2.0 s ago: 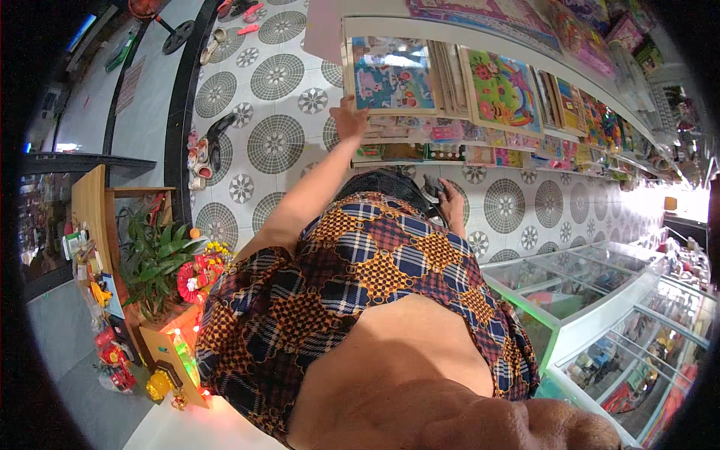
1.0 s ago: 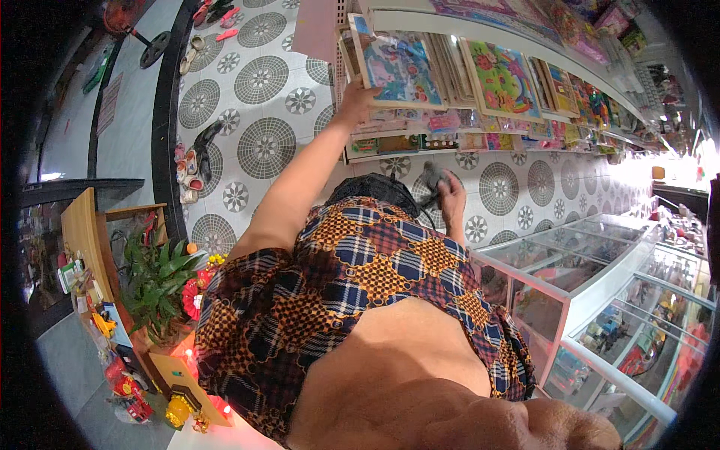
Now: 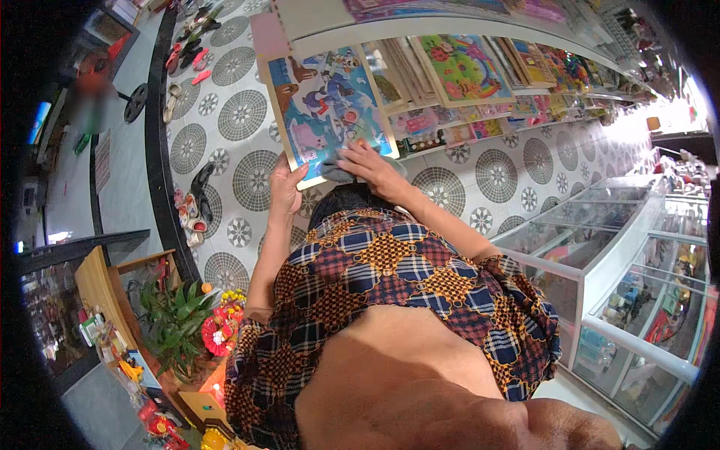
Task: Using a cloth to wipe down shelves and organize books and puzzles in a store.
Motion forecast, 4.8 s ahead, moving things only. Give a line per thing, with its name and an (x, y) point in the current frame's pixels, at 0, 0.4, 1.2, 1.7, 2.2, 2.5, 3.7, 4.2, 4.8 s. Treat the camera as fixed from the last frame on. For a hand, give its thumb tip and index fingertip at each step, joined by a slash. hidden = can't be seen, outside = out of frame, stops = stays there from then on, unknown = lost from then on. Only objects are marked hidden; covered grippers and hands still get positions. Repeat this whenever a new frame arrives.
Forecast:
gray cleaning cloth: (338, 169) (430, 165) (429, 166) (412, 164) (405, 173) (403, 169) (310, 115) (345, 154) (437, 166)
blue sea animal puzzle board: (330, 110) (375, 90) (459, 60) stops
orange dinosaur puzzle board: (380, 77) (380, 77) (380, 77) (380, 77) (316, 96) (331, 88) (356, 110) (334, 94) (416, 63)
left hand: (309, 167)/(303, 146) (332, 127)/(328, 105) (361, 87)/(339, 75) (292, 140)/(280, 152) (296, 139)/(289, 147) (312, 112)/(297, 120) (324, 140)/(320, 124) (287, 149)/(281, 136) (346, 74)/(339, 64)
right hand: (368, 169)/(347, 155) (442, 176)/(439, 158) (438, 172)/(434, 159) (422, 168)/(416, 155) (414, 178)/(409, 165) (413, 176)/(409, 161) (329, 127)/(316, 107) (372, 167)/(352, 150) (449, 179)/(447, 161)

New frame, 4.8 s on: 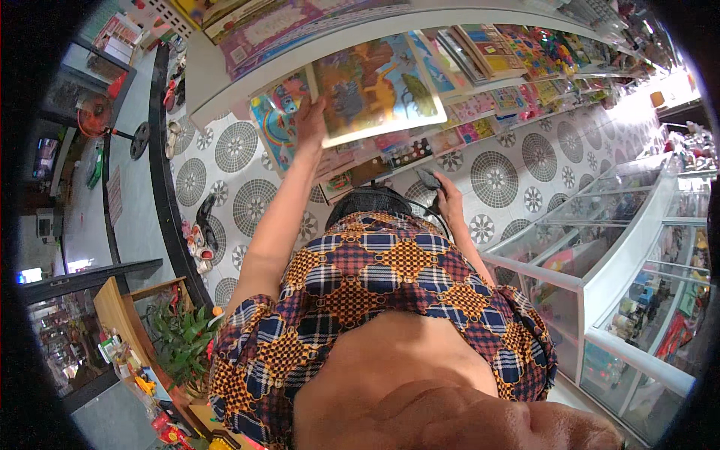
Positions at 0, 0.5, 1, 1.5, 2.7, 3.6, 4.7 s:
gray cleaning cloth: (429, 179) (434, 181) (425, 175) (409, 171) (309, 154) (461, 192) (497, 126)
orange dinosaur puzzle board: (375, 84) (378, 73) (438, 61) stops
turquoise rainbow vehicle puzzle board: (283, 117) (283, 117) (283, 117) (297, 123) (297, 152) (337, 97) (336, 94)
left hand: (322, 99)/(316, 89) (336, 80)/(324, 80) (279, 154)/(256, 155) (288, 165)/(284, 164) (286, 201)/(286, 188) (315, 131)/(313, 129) (386, 94)/(376, 95)
right hand: (442, 190)/(438, 172) (443, 191)/(440, 175) (437, 183)/(431, 169) (419, 176)/(413, 162) (338, 170)/(320, 156) (461, 200)/(459, 187) (506, 109)/(496, 105)

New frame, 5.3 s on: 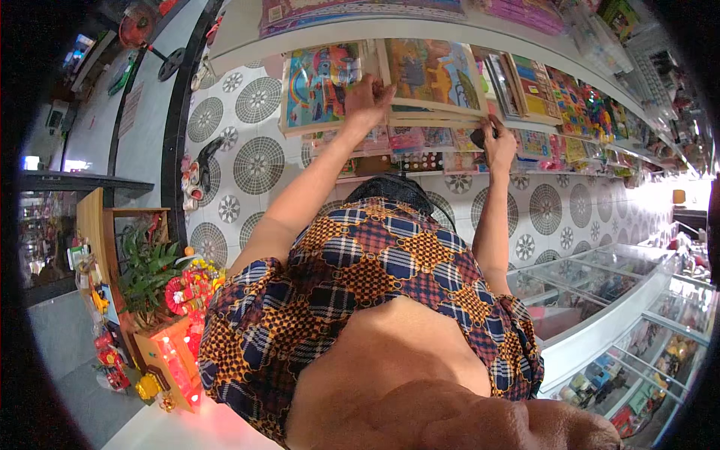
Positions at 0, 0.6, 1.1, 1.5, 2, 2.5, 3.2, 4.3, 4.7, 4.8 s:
gray cleaning cloth: (480, 137) (478, 155) (479, 161) (485, 182) (475, 159) (473, 149) (464, 161) (459, 157) (461, 163) (465, 166)
blue sea animal puzzle board: hidden (428, 84) (428, 84) (428, 84) (428, 84) (428, 84) (415, 86) (380, 87) (278, 109) (277, 114)
orange dinosaur puzzle board: (433, 75) (314, 97) (321, 96) (323, 94) (323, 91) (321, 92) (318, 95) (289, 91) hidden hidden
green ladybug rainbow puzzle board: hidden hidden hidden hidden hidden hidden hidden (448, 94) (411, 96) (413, 97)
left hand: (393, 88)/(379, 87) (264, 134)/(263, 121) (276, 126)/(277, 116) (284, 122)/(284, 116) (291, 130)/(283, 125) (294, 135)/(279, 127) (290, 134)/(276, 125) (333, 85)/(338, 77) (238, 141)/(235, 126) (239, 146)/(236, 131)
right hand: (485, 120)/(491, 116) (493, 136)/(496, 130) (494, 145)/(497, 140) (504, 162)/(505, 157) (490, 143)/(491, 140) (481, 122)/(485, 131) (475, 136)/(471, 140) (482, 137)/(473, 134) stops

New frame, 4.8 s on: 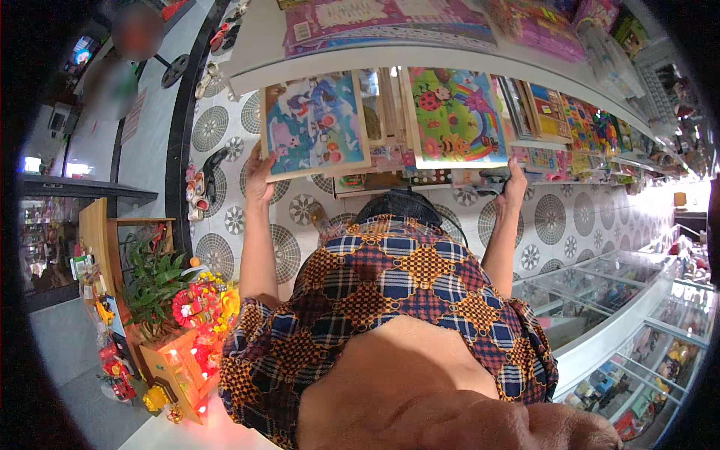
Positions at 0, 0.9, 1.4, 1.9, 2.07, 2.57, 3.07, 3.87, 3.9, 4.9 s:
gray cleaning cloth: (494, 181) (491, 182) (482, 180) (451, 187) (415, 186) (371, 191) (377, 169) (445, 181) (456, 182) (400, 197)
blue sea animal puzzle board: (315, 123) (340, 110) (336, 106) (323, 109) hidden hidden hidden hidden hidden hidden
green ladybug rainbow puzzle board: (456, 116) (449, 116) (445, 115) (400, 122) (352, 129) (313, 126) (333, 117) (334, 110) (334, 110) hidden
blue sea animal puzzle board: hidden hidden hidden (441, 112) (441, 112) (441, 112) (441, 112) (441, 112) (441, 112) (322, 111)
left hand: (274, 153)/(269, 137) (302, 128)/(299, 121) (298, 128)/(296, 124) (303, 124)/(295, 117) (291, 141)/(307, 129) (281, 144)/(280, 129) (302, 127)/(294, 116) (367, 130)/(362, 123) (379, 132)/(376, 128) (277, 151)/(281, 141)
right hand: (513, 158)/(504, 156) (509, 159)/(501, 157) (499, 156)/(495, 152) (467, 161)/(461, 153) (429, 153)/(422, 147) (367, 162)/(368, 163) (375, 149)/(380, 153) (455, 162)/(445, 163) (469, 162)/(457, 160) (390, 168)/(386, 169)

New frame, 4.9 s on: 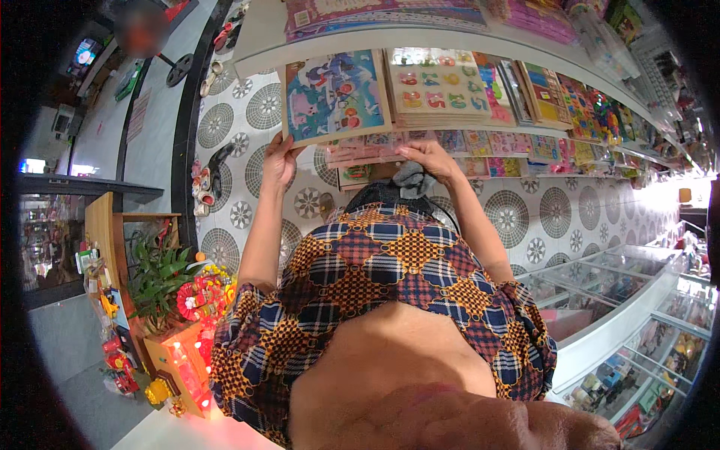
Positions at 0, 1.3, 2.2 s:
gray cleaning cloth: (412, 180) (456, 197) (453, 211)
left hand: (290, 136)/(293, 127) (303, 123)/(295, 127) (354, 134)/(340, 102)
right hand: (402, 151)/(397, 154) (464, 174)/(458, 178) (463, 191)/(458, 195)

